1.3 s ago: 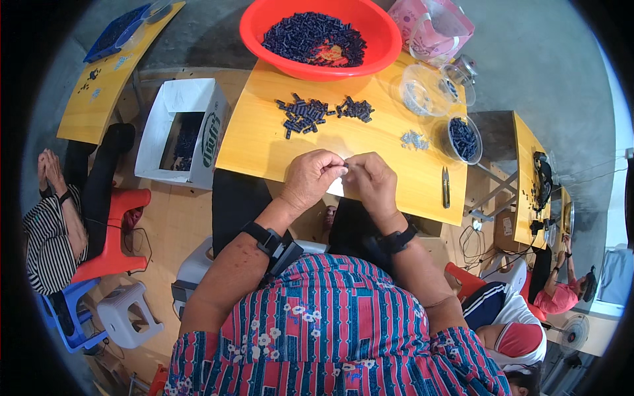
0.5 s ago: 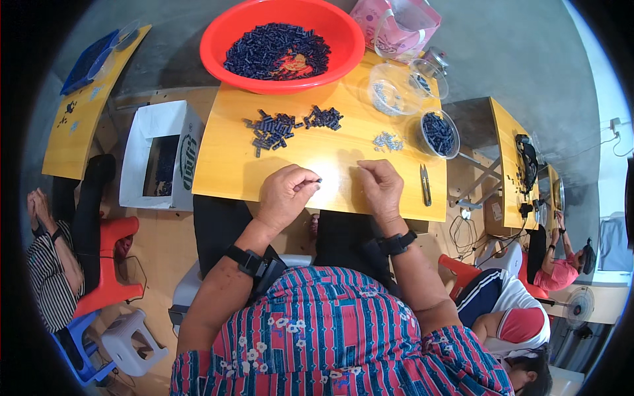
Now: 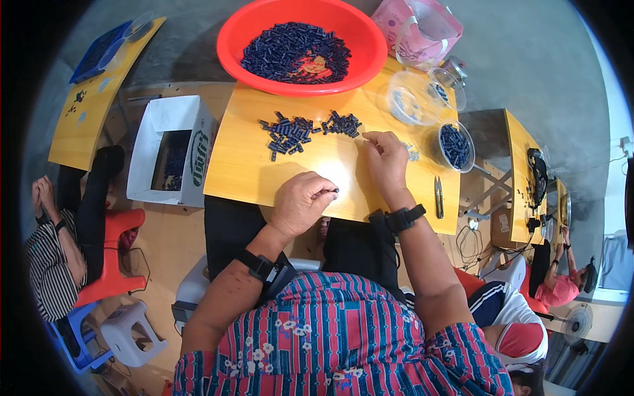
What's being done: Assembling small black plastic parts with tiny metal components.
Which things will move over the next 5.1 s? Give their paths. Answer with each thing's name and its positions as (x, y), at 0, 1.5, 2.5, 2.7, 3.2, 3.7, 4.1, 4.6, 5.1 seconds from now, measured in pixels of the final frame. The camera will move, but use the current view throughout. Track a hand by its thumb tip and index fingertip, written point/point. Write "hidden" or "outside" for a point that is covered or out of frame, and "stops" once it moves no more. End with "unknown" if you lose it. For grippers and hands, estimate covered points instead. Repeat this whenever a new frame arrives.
right hand: (366, 146)/(365, 140) (336, 186)/(335, 178) (341, 179)/(335, 177) stops

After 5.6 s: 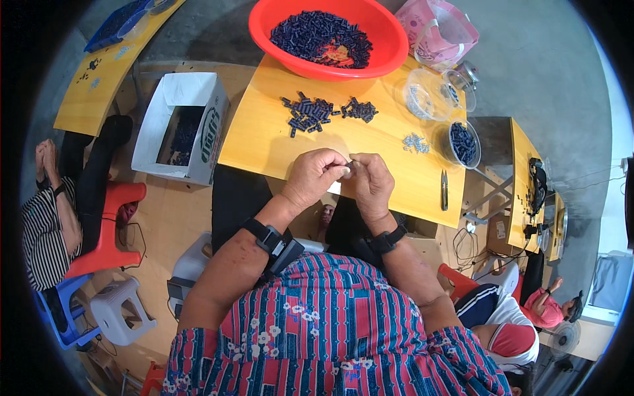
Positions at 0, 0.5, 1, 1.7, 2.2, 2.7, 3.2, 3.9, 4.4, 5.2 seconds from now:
black plastic tube: (348, 164) (345, 164) (351, 173) (351, 179) (351, 178) (351, 178) (350, 178) (385, 175) (474, 151) hidden
left hand: (341, 171)/(341, 170) (339, 171)/(339, 169) (343, 179)/(342, 173) (343, 184)/(343, 180) (345, 181)/(343, 165) (343, 185)/(342, 170) (344, 181)/(343, 176) (332, 194)/(336, 187) (261, 223)/(261, 217) (256, 224)/(256, 218)
right hand: (354, 165)/(353, 161) (351, 168)/(346, 161) (354, 179)/(351, 172) (359, 145)/(357, 131) (309, 167)/(313, 138) (303, 180)/(311, 143) (355, 142)/(343, 134) (384, 179)/(388, 163) (466, 160)/(470, 153) (356, 221)/(354, 227)

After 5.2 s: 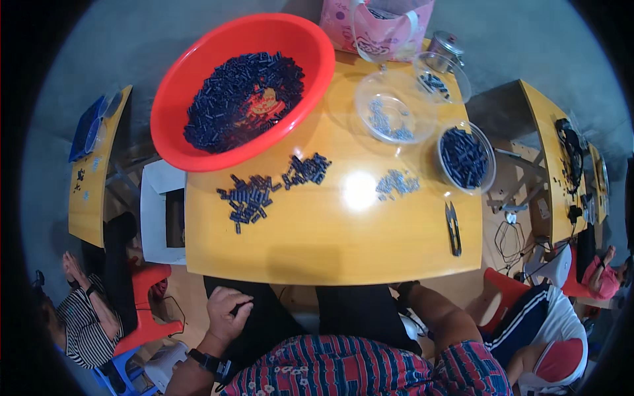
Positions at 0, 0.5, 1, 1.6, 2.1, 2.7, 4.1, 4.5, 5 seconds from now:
black plastic tube: hidden hidden hidden hidden hidden hidden (298, 262) (310, 277) (309, 280)
left hand: (249, 307)/(247, 302) (248, 315)/(246, 307) (249, 316)/(245, 308) (248, 310)/(244, 303) (253, 308)/(250, 304) (267, 270)/(265, 269) (293, 276)/(288, 268) (304, 286)/(308, 281) (307, 288)/(310, 284)
right hand: (375, 258)/(375, 263) (360, 252)/(361, 256) (365, 255)/(367, 257) (377, 257)/(379, 255) (389, 277)/(392, 269) (314, 254)/(311, 243) (309, 262)/(303, 255) (316, 283)/(309, 276) (315, 283)/(307, 279)

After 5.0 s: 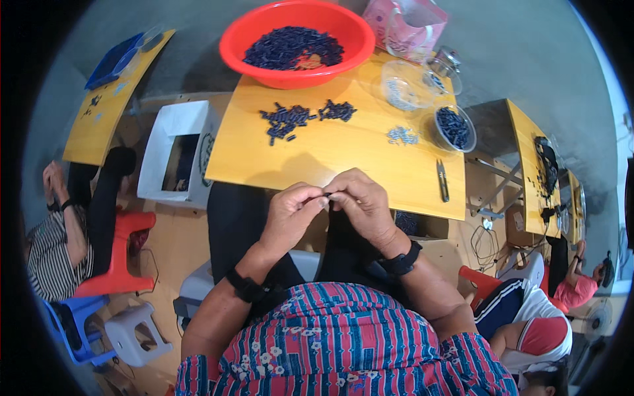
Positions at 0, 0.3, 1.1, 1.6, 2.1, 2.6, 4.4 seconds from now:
black plastic tube: (327, 195) (331, 187) (335, 180) (338, 176) (339, 176) (341, 176) (339, 167)
tiny metal spring: hidden hidden hidden hidden (368, 171) (346, 175) hidden
left hand: (322, 203)/(325, 202) (326, 194)/(323, 189) unknown
right hand: (331, 197)/(327, 191) (335, 190)/(329, 183) (402, 149)/(402, 149) (399, 163)/(400, 165) (371, 174)/(369, 172) (351, 178)/(351, 171) (350, 179)/(344, 170)

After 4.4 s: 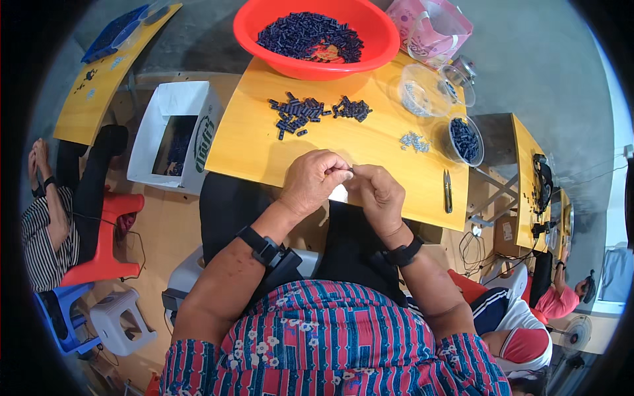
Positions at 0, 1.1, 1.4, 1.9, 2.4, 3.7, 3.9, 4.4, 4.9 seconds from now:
black plastic tube: (350, 169) (345, 181) stops
small black plastic insert: hidden hidden hidden hidden (337, 115) (353, 177) stops
left hand: (345, 177)/(341, 174) (339, 186)/(338, 183) stops
right hand: (359, 182)/(354, 173) (350, 193)/(348, 184) (351, 195)/(347, 185) (363, 151)/(361, 145) (337, 125)/(338, 118) (357, 181)/(353, 177) (357, 181)/(352, 179) stops

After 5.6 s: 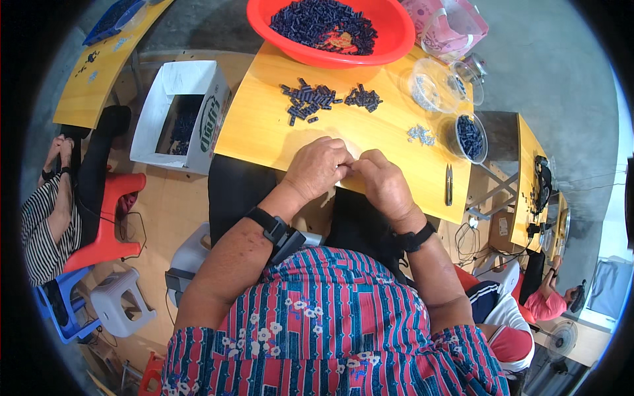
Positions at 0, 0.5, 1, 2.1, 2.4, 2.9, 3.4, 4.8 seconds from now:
right hand: (361, 176)/(354, 169) (352, 177)/(351, 169) (359, 165)/(357, 157) (360, 167)/(357, 150) stops

